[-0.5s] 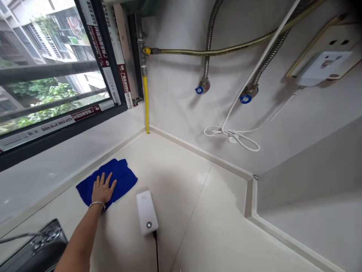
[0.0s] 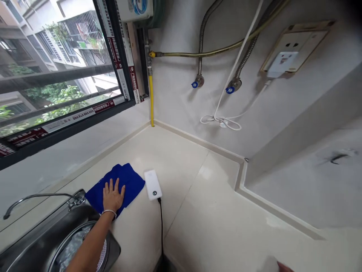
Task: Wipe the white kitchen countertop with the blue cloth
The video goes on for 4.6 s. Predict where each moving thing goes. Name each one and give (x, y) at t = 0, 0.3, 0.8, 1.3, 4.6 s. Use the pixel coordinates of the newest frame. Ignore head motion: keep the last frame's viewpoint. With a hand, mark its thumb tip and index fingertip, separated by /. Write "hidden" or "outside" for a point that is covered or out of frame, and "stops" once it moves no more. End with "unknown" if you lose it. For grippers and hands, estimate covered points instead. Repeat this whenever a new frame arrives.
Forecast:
blue cloth: (115, 190) (118, 200) (128, 214) (139, 214) (143, 220)
white power bank with black cable: (153, 184) (153, 184) (152, 184) (155, 182) (160, 176)
left hand: (123, 187)/(116, 179) (124, 197)/(117, 189) (138, 212)/(134, 200) (154, 205)/(147, 195) (150, 219)/(152, 205)

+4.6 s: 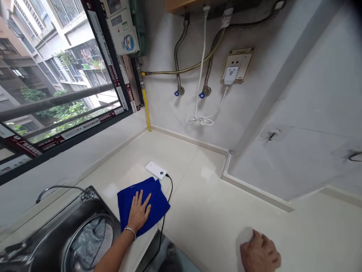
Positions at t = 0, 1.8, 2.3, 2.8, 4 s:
blue cloth: (143, 206) (141, 209) (132, 218) (136, 220) (148, 205)
left hand: (148, 205)/(150, 194) (145, 206)/(145, 195) (134, 218)/(128, 207) (139, 219)/(136, 205) (157, 202)/(153, 192)

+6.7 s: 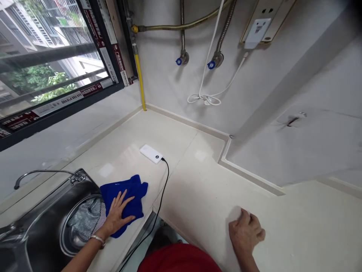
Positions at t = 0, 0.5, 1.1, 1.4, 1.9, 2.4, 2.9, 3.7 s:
blue cloth: (123, 202) (129, 198) (132, 194) (133, 194) (132, 199) (135, 196) (138, 185) (155, 181)
left hand: (134, 213)/(134, 197) (148, 204)/(140, 187) (153, 199)/(144, 184) (154, 199)/(145, 183) (141, 208)/(145, 191) (151, 196)/(151, 184) (152, 185)/(153, 176) (165, 188)/(170, 181)

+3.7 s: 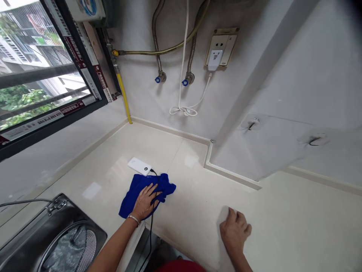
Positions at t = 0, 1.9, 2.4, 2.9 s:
blue cloth: (146, 195) (97, 161) (99, 156) (146, 138)
left hand: (157, 201)/(162, 192) (105, 153)/(97, 153) (112, 147)/(102, 149) (158, 136)/(151, 132)

